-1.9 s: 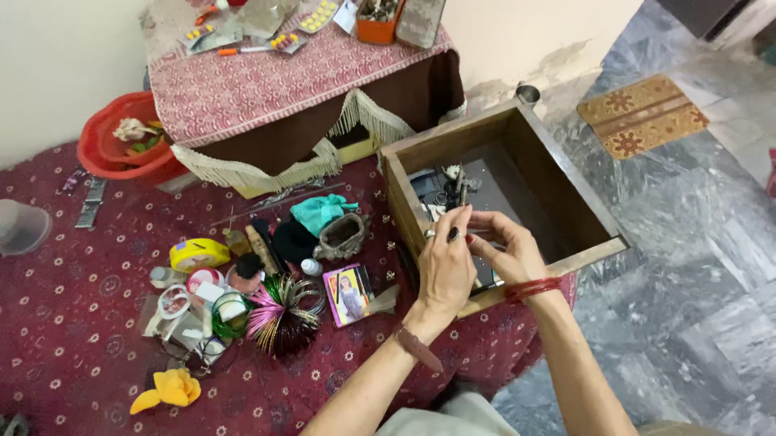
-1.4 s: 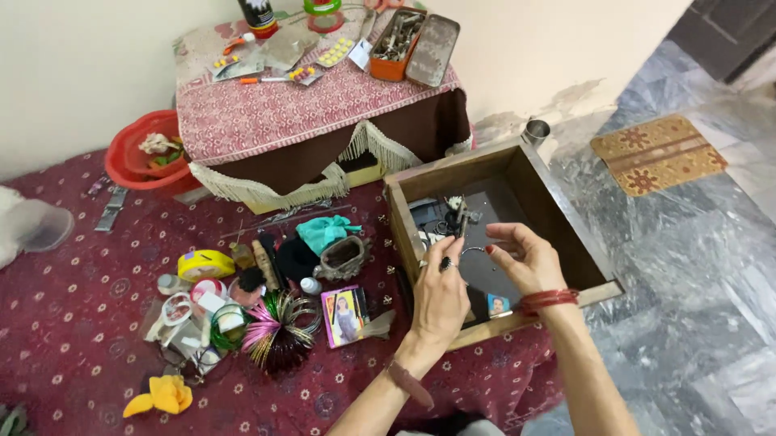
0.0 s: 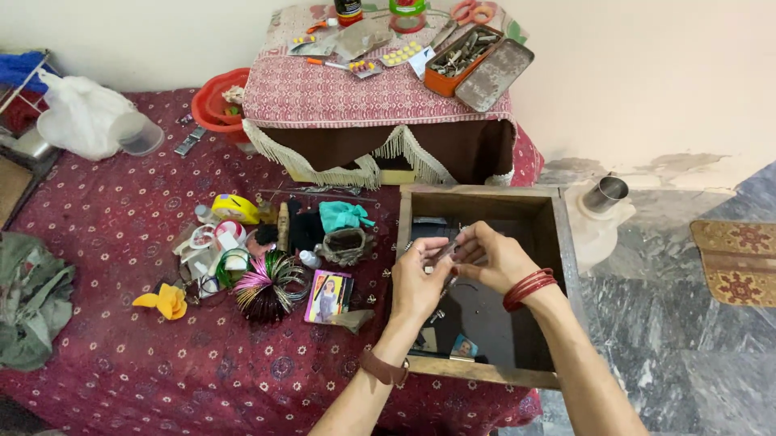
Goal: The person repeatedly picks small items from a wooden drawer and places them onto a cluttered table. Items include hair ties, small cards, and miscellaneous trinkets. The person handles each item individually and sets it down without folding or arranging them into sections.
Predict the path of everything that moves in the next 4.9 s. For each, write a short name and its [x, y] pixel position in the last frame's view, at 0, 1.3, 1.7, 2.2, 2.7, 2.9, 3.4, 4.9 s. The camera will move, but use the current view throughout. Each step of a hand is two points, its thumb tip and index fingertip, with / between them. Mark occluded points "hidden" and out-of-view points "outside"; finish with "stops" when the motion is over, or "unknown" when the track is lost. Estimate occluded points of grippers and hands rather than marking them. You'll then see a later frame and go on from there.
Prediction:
small brownish hair clip: [445, 252] [425, 256] [394, 261] [339, 301] [276, 321] [275, 320] [287, 323] hidden
thin wooden stick with yellow thread: [435, 247] [435, 247] [455, 243] [363, 284] [319, 303] [307, 304] [299, 304] [206, 301]
left hand: [448, 259]/[443, 242] [433, 267]/[427, 243] [405, 271]/[395, 246] [348, 310]/[339, 289] [285, 330]/[271, 315] [279, 331]/[270, 314] [287, 332]/[280, 318] [205, 328]/[201, 311]
right hand: [459, 270]/[462, 245] [466, 281]/[461, 271] [460, 252]/[461, 236] [368, 297]/[360, 273] [320, 316]/[314, 291] [307, 315]/[306, 288] [304, 312]/[302, 290] [216, 311]/[208, 295]

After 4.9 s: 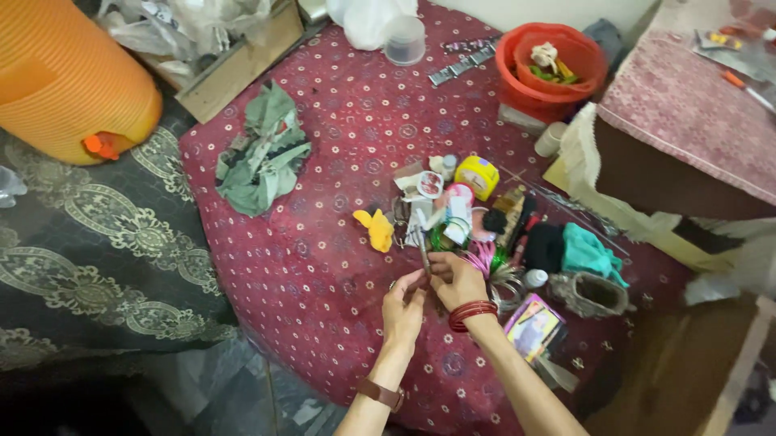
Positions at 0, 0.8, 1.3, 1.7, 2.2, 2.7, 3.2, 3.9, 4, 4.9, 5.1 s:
thin wooden stick with yellow thread: [426, 260] [397, 262] stops
black hair tie with white flower: outside outside outside outside outside outside outside outside outside [763, 392] [768, 395]
left hand: [420, 291]/[422, 270] [398, 290]/[399, 269] [399, 281]/[402, 257] [431, 277]/[434, 247] [505, 310]/[509, 272] [684, 368]/[701, 323] outside outside outside [773, 417]/outside outside
right hand: [435, 278]/[432, 256] [408, 272]/[407, 260] [413, 264]/[409, 251] [441, 266]/[439, 246] [525, 298]/[521, 273] [717, 368]/[725, 331] outside outside outside outside outside

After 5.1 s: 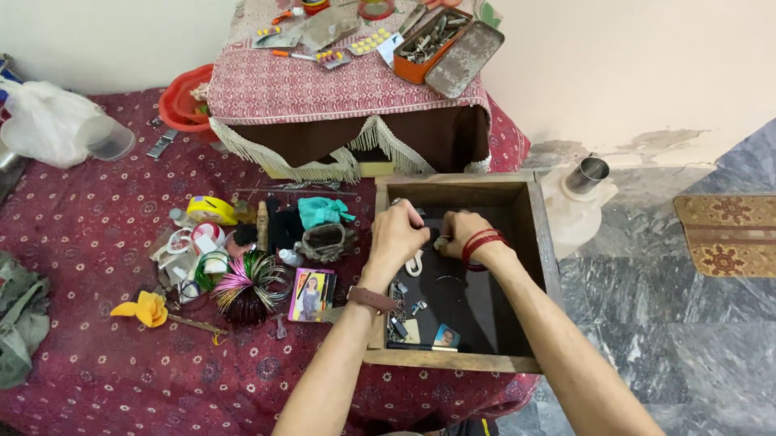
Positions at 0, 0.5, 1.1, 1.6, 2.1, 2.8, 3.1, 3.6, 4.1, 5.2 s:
black hair tie with white flower: [441, 243] hidden hidden hidden [422, 218] [298, 274] [254, 302] [205, 309] [196, 311] hidden
small clear plastic packet: hidden [411, 214] [410, 214] [418, 223] [398, 226] [289, 285] [246, 317] [185, 333] [181, 334] [189, 324]
left hand: [427, 231]/[416, 222] [400, 209]/[397, 201] [397, 212]/[397, 204] [414, 218]/[409, 208] [392, 219]/[389, 215] [285, 282]/[286, 284] [237, 315]/[241, 313] [173, 334]/[178, 333] [173, 337]/[177, 335] [185, 329]/[188, 324]
right hand: [443, 247]/[450, 235] [437, 216]/[430, 215] [424, 212]/[427, 217] [440, 193]/[444, 215] [421, 220]/[407, 201] [296, 281]/[289, 267] [252, 308]/[244, 298] [209, 306]/[202, 302] [205, 311]/[196, 302] [184, 315]/[187, 308]

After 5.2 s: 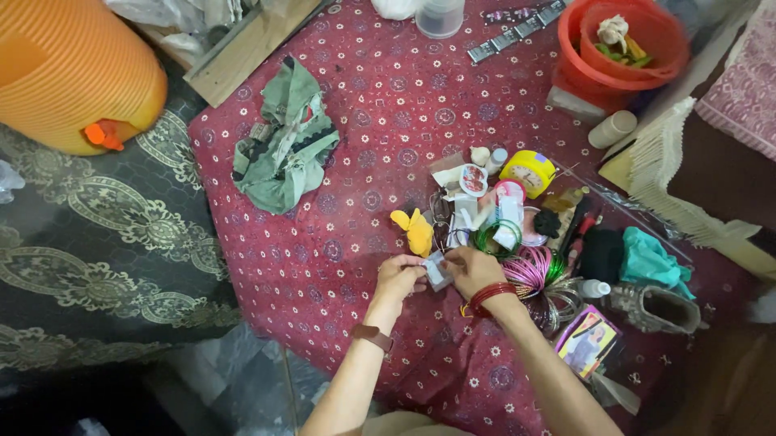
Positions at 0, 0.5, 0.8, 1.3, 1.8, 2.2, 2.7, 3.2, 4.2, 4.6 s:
small clear plastic packet: [436, 270] [467, 224] [465, 224] [464, 213] [463, 205] [492, 190] [561, 148] [561, 142] [568, 139] [568, 139]
left hand: [422, 268]/[426, 264] [426, 259]/[432, 253] [441, 251]/[445, 240] [456, 211]/[445, 210] [453, 213]/[453, 208] [482, 200]/[479, 196] [537, 167]/[540, 152] [535, 158]/[541, 142] [562, 158]/[572, 146] [574, 180]/[588, 166]
right hand: [450, 265]/[449, 257] [477, 237]/[478, 227] [476, 237]/[482, 223] [480, 225]/[483, 209] [473, 217]/[475, 205] [506, 199]/[507, 195] [577, 166]/[578, 158] [574, 154]/[574, 149] [578, 153]/[573, 150] [590, 178]/[588, 170]

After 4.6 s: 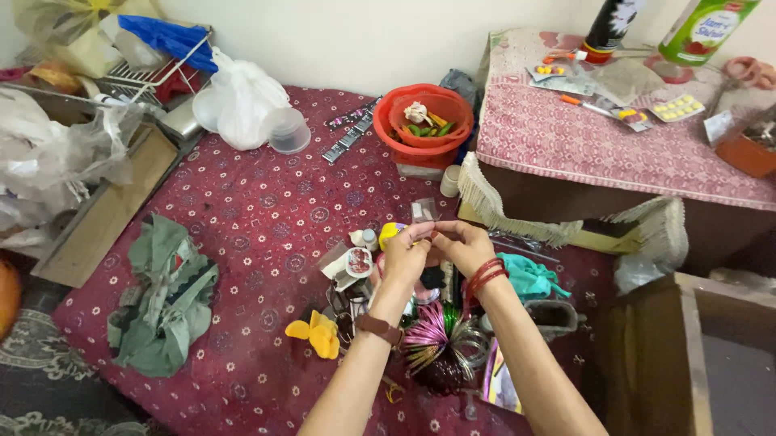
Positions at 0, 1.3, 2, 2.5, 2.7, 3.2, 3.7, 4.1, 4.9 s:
white hair tie: hidden [662, 369] [662, 369] [662, 369] [662, 369] [662, 369] [700, 353] [679, 331] [679, 325]
left hand: [427, 240]/[435, 224] [756, 369]/[764, 334] [744, 356]/[750, 327] [750, 352]/[751, 327] [772, 365]/[757, 329] [746, 342]/[754, 323] [743, 352]/[731, 322] [725, 336]/[719, 314] [736, 332]/[729, 310]
right hand: [435, 235]/[434, 228] outside/[767, 342] [718, 358]/[713, 341] [735, 358]/[740, 345] [763, 351]/[755, 340] [707, 370]/[706, 355] [750, 354]/[746, 342] [752, 341]/[738, 329] [719, 347]/[712, 310]

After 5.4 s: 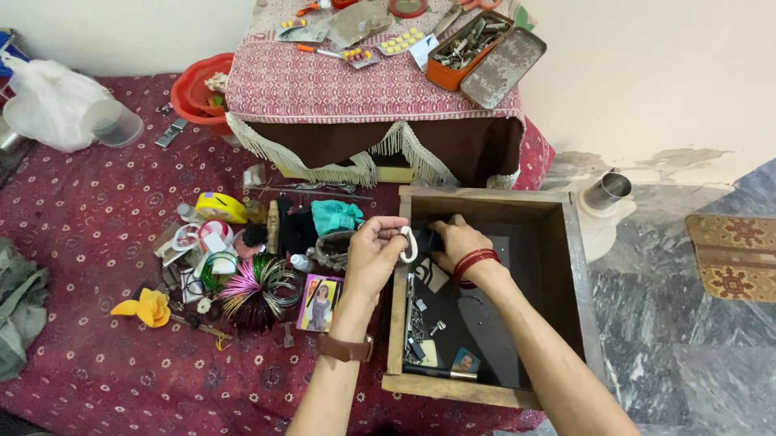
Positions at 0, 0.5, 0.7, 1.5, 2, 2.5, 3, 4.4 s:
white hair tie: [409, 245] [408, 245] [405, 245] [382, 267] [291, 300] [214, 314] [139, 313] [134, 301]
dark square card: [428, 241] [425, 246] [426, 248] [400, 242] [306, 268] [238, 284] [183, 280] [147, 290]
left hand: [407, 237]/[405, 223] [404, 238]/[403, 222] [403, 238]/[402, 223] [378, 256]/[379, 235] [292, 291]/[297, 270] [220, 302]/[226, 288] [146, 312]/[146, 299] [222, 273]/[221, 252]
right hand: [435, 256]/[432, 226] [417, 266]/[434, 236] [426, 269]/[440, 241] [411, 236]/[413, 214] [325, 265]/[319, 243] [256, 279]/[255, 263] [203, 276]/[202, 264] [214, 265]/[215, 249]

